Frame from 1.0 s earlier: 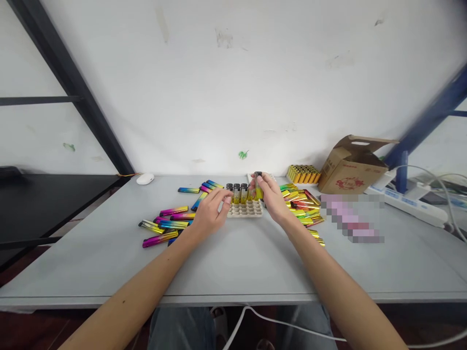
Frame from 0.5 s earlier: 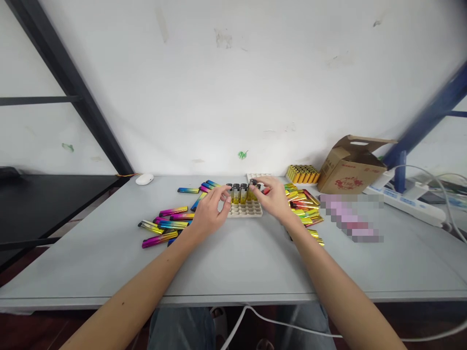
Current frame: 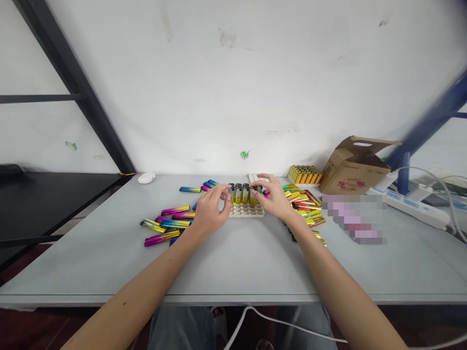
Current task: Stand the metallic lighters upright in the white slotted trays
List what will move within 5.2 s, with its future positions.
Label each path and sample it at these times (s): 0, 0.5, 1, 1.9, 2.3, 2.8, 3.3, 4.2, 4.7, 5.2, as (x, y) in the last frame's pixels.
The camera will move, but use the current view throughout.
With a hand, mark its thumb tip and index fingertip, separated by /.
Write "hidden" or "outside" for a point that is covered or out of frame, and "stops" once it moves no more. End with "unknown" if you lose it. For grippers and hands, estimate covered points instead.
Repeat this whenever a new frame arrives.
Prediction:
silver and gold metallic lighter: (153, 226) (153, 226) (153, 226) (153, 226) (153, 226) (163, 213) (167, 198) (174, 176) (255, 189) (256, 194)
left hand: (228, 198)/(232, 188) (228, 199)/(233, 195) (227, 199)/(233, 197) (227, 204)/(222, 191) (197, 226)/(183, 210) (202, 222)/(189, 202) (189, 207)/(186, 193) (175, 176)/(166, 167) (245, 194)/(247, 185) (241, 197)/(245, 185)
right hand: (253, 192)/(250, 188) (254, 190)/(250, 186) (254, 189)/(250, 185) (255, 191)/(253, 180) (252, 190)/(250, 182) (250, 193)/(248, 184) (250, 192)/(248, 183) (249, 192)/(248, 182) (243, 200)/(239, 188) (241, 202)/(241, 195)

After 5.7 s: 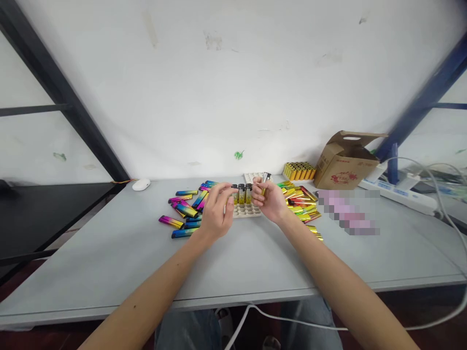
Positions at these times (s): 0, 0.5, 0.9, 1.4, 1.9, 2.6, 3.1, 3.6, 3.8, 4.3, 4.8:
silver and gold metallic lighter: (264, 185) (264, 188) (264, 189) (259, 192) (262, 191) (257, 193) (254, 195) (254, 195) (259, 192) (259, 186) (254, 189)
left hand: (230, 200)/(238, 191) (234, 202)/(241, 197) (237, 203)/(243, 201) (238, 204)/(244, 204) (235, 203)/(241, 206) (235, 203)/(240, 207) (235, 203)/(240, 208) (231, 199)/(234, 209) (231, 200)/(233, 210) (230, 198)/(230, 210) (230, 197)/(226, 211)
right hand: (260, 183)/(259, 183) (266, 174)/(265, 193) (266, 174)/(265, 194) (260, 179)/(258, 196) (263, 182)/(262, 194) (256, 185)/(255, 195) (252, 187)/(250, 197) (253, 187)/(250, 198) (262, 178)/(254, 191) (261, 176)/(253, 176) (251, 185)/(250, 179)

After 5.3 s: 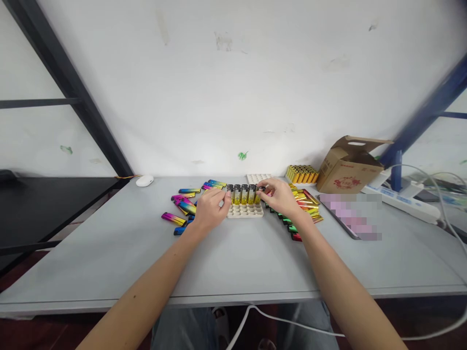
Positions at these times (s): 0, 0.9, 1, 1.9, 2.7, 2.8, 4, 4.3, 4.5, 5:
blue and gold metallic lighter: (190, 191) (190, 191) (190, 191) (190, 191) (191, 191) (191, 191) (206, 179) (230, 192) (236, 195) (241, 199)
left hand: (229, 194)/(223, 208) (239, 203)/(237, 185) (239, 203)/(237, 185) (222, 192)/(221, 180) (199, 195)/(196, 191) (199, 195)/(195, 191) (214, 180)/(211, 174) (234, 193)/(232, 187) (238, 197)/(237, 191) (244, 202)/(236, 190)
right hand: (259, 192)/(257, 188) (249, 198)/(248, 182) (249, 198)/(249, 182) (247, 197)/(247, 182) (251, 190)/(253, 179) (251, 191)/(253, 179) (251, 193)/(245, 187) (237, 203)/(234, 190) (239, 205)/(234, 194) (237, 209)/(233, 200)

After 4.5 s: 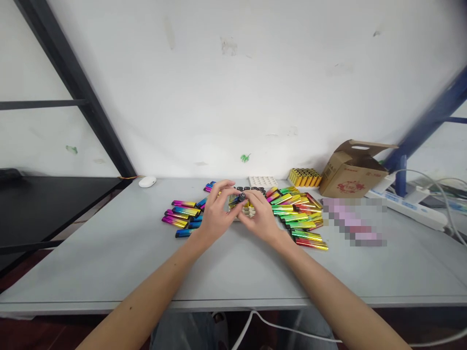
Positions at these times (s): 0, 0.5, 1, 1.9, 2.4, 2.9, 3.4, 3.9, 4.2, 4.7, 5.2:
blue and gold metallic lighter: (239, 198) (244, 202) (246, 201) (249, 205) (248, 202) (246, 203) (231, 194) (229, 199) (226, 200) (229, 199) (239, 200)
left hand: (241, 200)/(240, 194) (247, 205)/(239, 193) (226, 194)/(236, 190) (232, 199)/(241, 198) (240, 203)/(243, 194) (250, 213)/(250, 196) (241, 199)/(242, 197) (228, 186)/(231, 203) (226, 191)/(227, 202) (228, 190)/(230, 204) (242, 195)/(245, 198)
right hand: (241, 208)/(237, 197) (240, 212)/(236, 202) (239, 201)/(238, 200) (249, 193)/(245, 209) (251, 188)/(244, 200) (245, 198)/(242, 195) (252, 194)/(245, 188) (244, 201)/(238, 193) (243, 203)/(236, 194) (240, 205)/(234, 195) (251, 194)/(246, 189)

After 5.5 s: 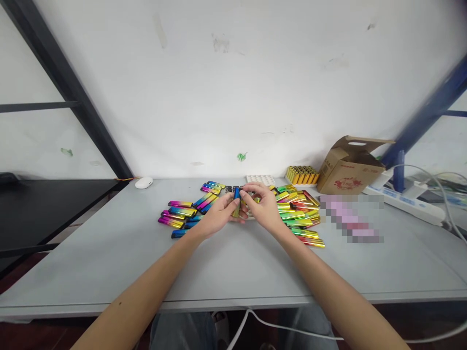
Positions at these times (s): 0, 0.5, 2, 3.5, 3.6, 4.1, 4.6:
blue and gold metallic lighter: (236, 200) (240, 191) (228, 201) hidden hidden (229, 202) (229, 202)
blue and gold metallic lighter: hidden hidden (206, 199) (230, 193) (239, 192) (257, 193) (259, 194)
left hand: (244, 199)/(245, 200) (220, 185)/(222, 189) (208, 198)/(208, 199) (237, 195)/(230, 204) (234, 193)/(232, 199) (218, 182)/(232, 198) (219, 183)/(233, 199)
right hand: (241, 193)/(240, 191) (246, 187)/(246, 185) (235, 201)/(229, 196) (236, 203)/(232, 190) (239, 200)/(236, 190) (257, 190)/(255, 190) (262, 185)/(258, 195)

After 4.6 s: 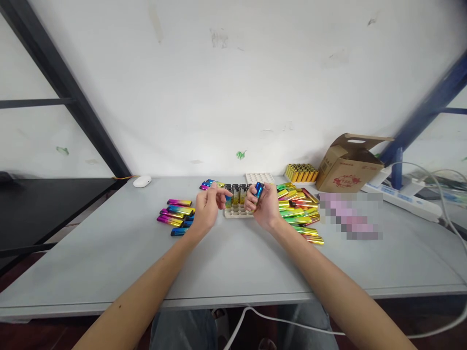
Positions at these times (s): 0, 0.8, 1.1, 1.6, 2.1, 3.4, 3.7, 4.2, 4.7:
blue and gold metallic lighter: (258, 192) (259, 192) (255, 195) (252, 197) (245, 197) (235, 198) (235, 198) (235, 198) hidden
gold gradient metallic lighter: hidden hidden hidden hidden hidden (214, 202) (214, 199) (215, 180) (231, 189)
left hand: (218, 181)/(232, 197) (217, 182)/(234, 201) (216, 182)/(233, 201) (214, 181)/(231, 201) (212, 182)/(229, 200) (217, 204)/(216, 204) (216, 201)/(217, 201) (222, 179)/(221, 176) (238, 188)/(227, 182)
right hand: (262, 183)/(258, 193) (259, 185)/(260, 194) (255, 189)/(254, 197) (256, 183)/(248, 197) (247, 184)/(240, 197) (239, 196)/(236, 192) (241, 197)/(236, 190) (241, 198)/(239, 185) (237, 196)/(236, 188)

